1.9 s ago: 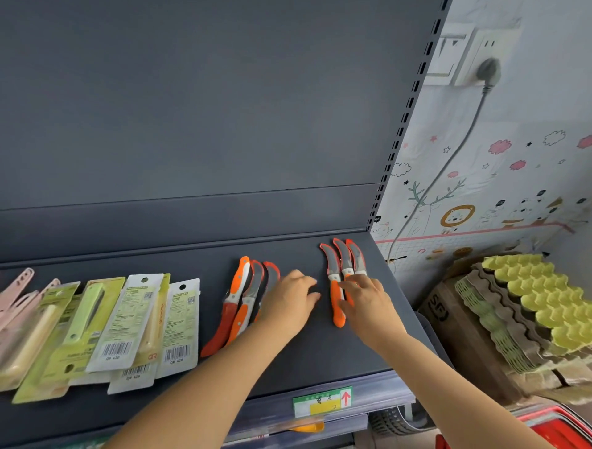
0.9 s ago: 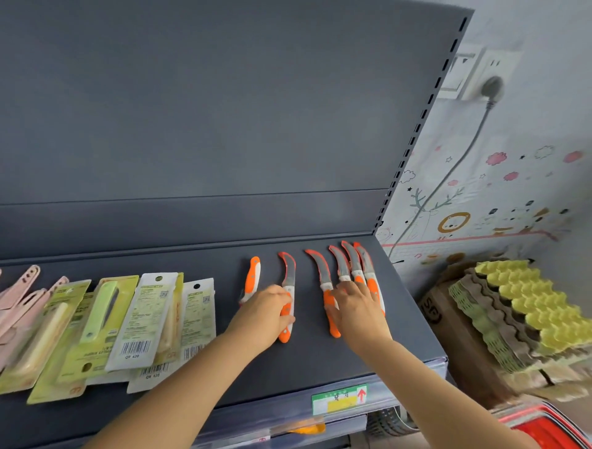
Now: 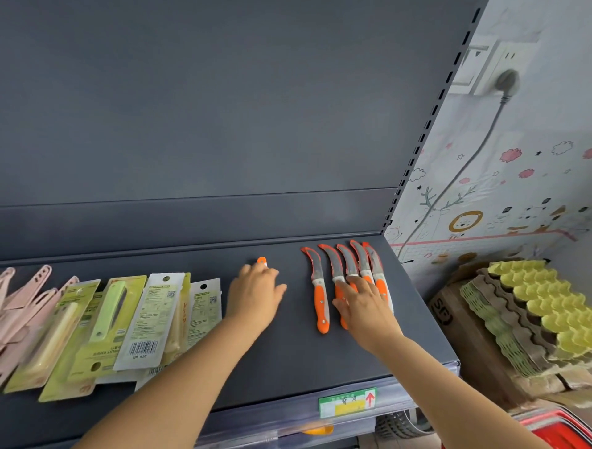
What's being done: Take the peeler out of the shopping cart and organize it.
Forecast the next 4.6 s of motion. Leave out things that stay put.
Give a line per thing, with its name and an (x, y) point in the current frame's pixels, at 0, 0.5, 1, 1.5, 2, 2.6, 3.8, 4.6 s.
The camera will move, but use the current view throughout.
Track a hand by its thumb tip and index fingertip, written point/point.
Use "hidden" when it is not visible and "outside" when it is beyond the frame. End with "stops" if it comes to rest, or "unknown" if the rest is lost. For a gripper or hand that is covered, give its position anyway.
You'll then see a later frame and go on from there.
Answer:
orange-handled curved knife: (261, 265) (255, 308) (306, 267) (295, 276) (296, 282) (313, 279) stops
orange-handled curved knife: (318, 287) (318, 287) (318, 287) (318, 287) (318, 287) (332, 286) (327, 280) (327, 280)
green peeler in yellow card pack: (151, 320) (151, 320) (151, 320) (151, 320) (151, 320) (151, 320) (151, 320) (135, 320)
green peeler in yellow card pack: (108, 320) (108, 320) (108, 320) (108, 320) (108, 320) (108, 320) (108, 320) (95, 305)
left hand: (285, 280)/(275, 269) (272, 290)/(247, 276) (308, 273)/(305, 260) (284, 281)/(285, 270) (327, 319)/(316, 290) (348, 331)/(337, 287) (221, 333)/(221, 310) (116, 338)/(121, 300)
right hand: (335, 295)/(337, 275) (323, 296)/(325, 280) (320, 254)/(332, 241) (311, 307)/(300, 290) (360, 294)/(360, 279) (356, 321)/(356, 284) (268, 316)/(266, 291) (134, 330)/(178, 296)

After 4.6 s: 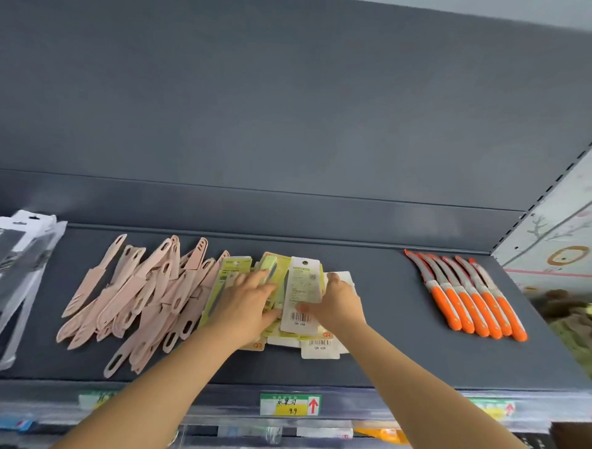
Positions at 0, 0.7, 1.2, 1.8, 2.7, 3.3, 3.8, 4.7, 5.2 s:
green peeler in yellow card pack: (302, 294) (306, 285) (371, 258) (379, 289) (389, 267) stops
green peeler in yellow card pack: (343, 282) (343, 282) (343, 282) (343, 282) (358, 283) (343, 284) (352, 262) stops
beige peeler in yellow card pack: (397, 295) (397, 295) (397, 295) (333, 285) (326, 275) (318, 275) (318, 272) (323, 282) (323, 255)
green peeler in yellow card pack: (320, 346) (320, 346) (320, 346) (320, 346) (320, 346) (320, 346) (320, 346) (334, 330) (324, 315)
green peeler in yellow card pack: hidden hidden hidden (289, 262) (289, 262) (289, 262) (289, 262) (288, 292) (288, 279)
beige peeler in yellow card pack: hidden hidden hidden (285, 338) (285, 338) (285, 338) (285, 338) (298, 347) (292, 347)
green peeler in yellow card pack: (271, 276) (271, 273) (259, 274) stops
left hand: (284, 308)/(280, 276) (301, 306)/(278, 275) (324, 315)/(320, 281) (340, 323)/(334, 276) (332, 316)/(326, 269) (313, 307)/(323, 268) (322, 301)/(304, 253) (316, 304)/(301, 270) (317, 277)/(323, 276)
right hand: (296, 304)/(323, 281) (294, 291)/(319, 285) (381, 272)/(378, 278) (384, 320)/(371, 292) (350, 280)/(355, 276) (343, 312)/(340, 279) (316, 283)/(324, 265) (325, 297)/(337, 277) (320, 280)/(315, 269)

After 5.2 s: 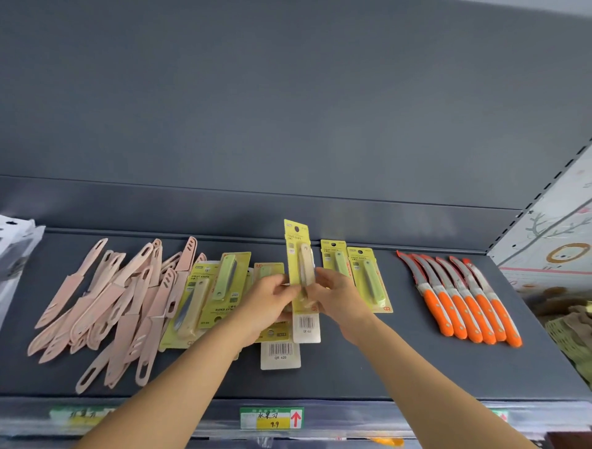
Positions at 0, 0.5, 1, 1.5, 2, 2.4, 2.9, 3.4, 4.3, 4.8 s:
beige peeler in yellow card pack: (302, 264) (317, 282) (346, 257) (390, 302) (386, 313) (382, 338) (401, 357) (399, 343) (381, 356) (377, 344)
green peeler in yellow card pack: (306, 325) (309, 309) (309, 291) (317, 262) (319, 265) (317, 265) (315, 267) (317, 265) (313, 268) (313, 268)
left hand: (301, 284)/(307, 282) (328, 296)/(316, 277) (329, 304)/(307, 271) (332, 275)/(307, 253) (337, 305)/(332, 279) (341, 306)/(343, 286) (351, 316)/(358, 290) (330, 302)/(340, 282) (285, 288)/(279, 258) (248, 302)/(241, 271)
right hand: (304, 286)/(300, 274) (313, 280)/(304, 280) (338, 258)/(329, 263) (374, 304)/(395, 286) (369, 314)/(391, 290) (361, 339)/(383, 306) (383, 360)/(398, 336) (369, 328)/(380, 316) (360, 318)/(358, 298) (244, 324)/(259, 280)

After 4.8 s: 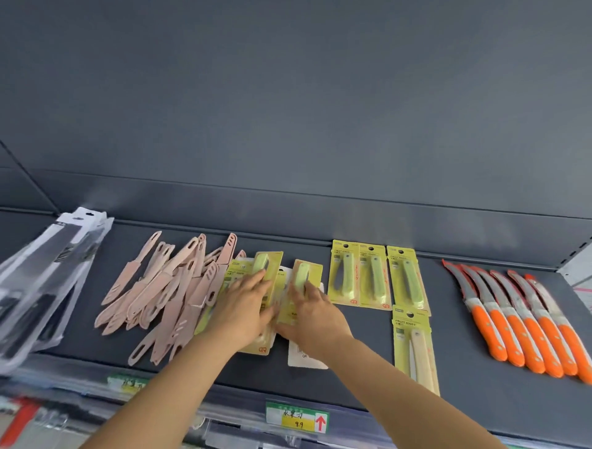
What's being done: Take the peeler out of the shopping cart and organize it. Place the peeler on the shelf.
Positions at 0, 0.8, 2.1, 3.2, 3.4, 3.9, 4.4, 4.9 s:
beige peeler in yellow card pack: (415, 352) (415, 352) (415, 352) (413, 361) (413, 361) (403, 359) stops
green peeler in yellow card pack: (302, 288) (297, 247) (325, 266) stops
beige peeler in yellow card pack: (303, 356) (303, 356) (310, 319) (374, 362) (378, 364) (364, 360) stops
green peeler in yellow card pack: (263, 273) (256, 284) (258, 277) (258, 277) (258, 277) (264, 268) (264, 285) (283, 269)
beige peeler in yellow card pack: (225, 289) (225, 289) (225, 289) (225, 289) (225, 289) (225, 289) (211, 288) (216, 288)
left hand: (279, 300)/(274, 269) (272, 241)/(251, 218) (319, 288)/(324, 272) (367, 385)/(377, 334) (378, 387)/(381, 334) (281, 305)/(281, 278) (237, 327)/(238, 276) (231, 310)/(236, 268)
right hand: (274, 321)/(291, 279) (333, 268)/(322, 261) (340, 336)/(329, 321) (422, 374)/(412, 348) (422, 368)/(413, 344) (326, 323)/(323, 302) (249, 305)/(276, 285) (293, 275)/(288, 270)

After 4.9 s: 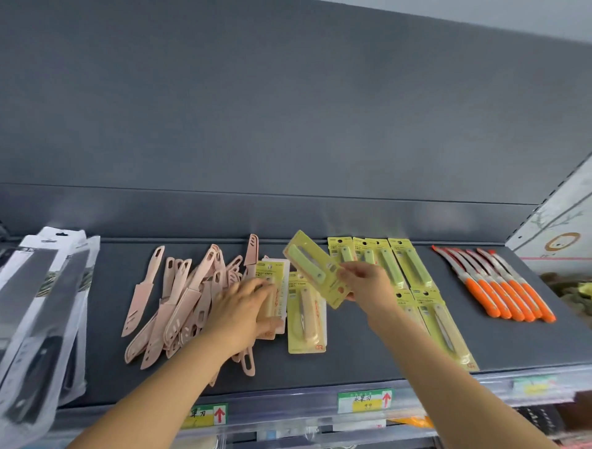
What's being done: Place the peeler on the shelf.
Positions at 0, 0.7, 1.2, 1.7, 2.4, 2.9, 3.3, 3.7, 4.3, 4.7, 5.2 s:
beige peeler in yellow card pack: (412, 312) (412, 312) (412, 312) (428, 337) (423, 334) stops
green peeler in yellow card pack: (316, 268) (407, 338) (409, 336) (412, 339) (413, 353) stops
beige peeler in yellow card pack: (306, 313) (306, 313) (306, 313) (306, 313) (306, 313) (314, 312) (318, 312) (327, 306) (328, 306) (330, 304) (367, 337)
green peeler in yellow card pack: (318, 279) (318, 279) (318, 279) (318, 279) (318, 279) (316, 278) (307, 271) (325, 252) (344, 289) (370, 290) (395, 279)
beige peeler in yellow card pack: (268, 294) (266, 300) (266, 300) (266, 300) (271, 282) (258, 281) (254, 293) stops
left hand: (286, 314)/(275, 274) (363, 337)/(361, 300) (399, 349)/(398, 311) (400, 367)/(401, 322) (281, 307)/(290, 275) (263, 306)/(270, 281) (309, 302)/(308, 300) (311, 302)/(322, 292) (339, 300)/(325, 290) (344, 298)/(327, 287) (365, 329)/(357, 314)
right hand: (340, 271)/(335, 268) (358, 291)/(359, 289) (401, 308)/(397, 283) (418, 327)/(412, 307) (326, 317)/(330, 291) (317, 321)/(320, 309) (318, 324)/(329, 295) (346, 307)/(337, 295) (353, 300)/(352, 297) (386, 291)/(383, 289) (412, 279)/(407, 275)

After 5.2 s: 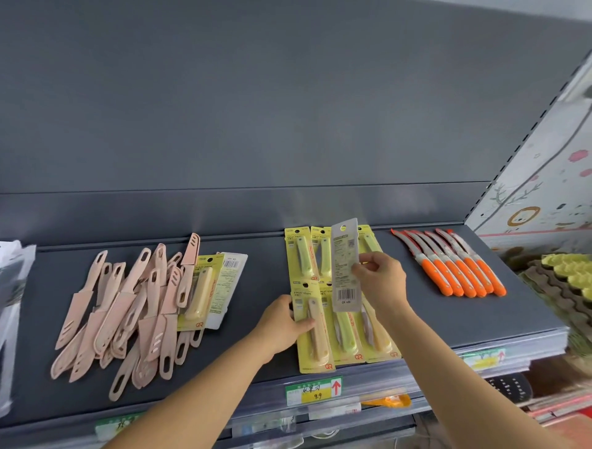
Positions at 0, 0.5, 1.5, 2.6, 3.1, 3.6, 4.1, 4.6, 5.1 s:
green peeler in yellow card pack: (346, 266) (314, 263) (241, 288) (281, 314) (289, 324) (286, 330) (281, 320) stops
beige peeler in yellow card pack: (201, 293) (201, 293) (201, 293) (201, 293) (201, 293) (201, 293) (207, 276) (205, 291) (229, 287)
peeler pack with white barcode back: (227, 287) (227, 287) (227, 287) (227, 287) (227, 287) (227, 287) (227, 287) (223, 266) (236, 259)
left hand: (315, 319)/(308, 304) (275, 269)/(267, 260) (228, 263)/(229, 280) (271, 287)/(276, 278) (279, 301)/(273, 277) (307, 332)/(293, 296) (226, 291)/(213, 261) (201, 325)/(187, 276) (195, 323)/(182, 273)
right hand: (358, 264)/(353, 261) (325, 262)/(320, 257) (298, 316)/(310, 307) (309, 302)/(319, 300) (313, 310)/(321, 302) (314, 308)/(319, 286) (261, 290)/(268, 279) (187, 294)/(219, 281) (222, 286)/(247, 268)

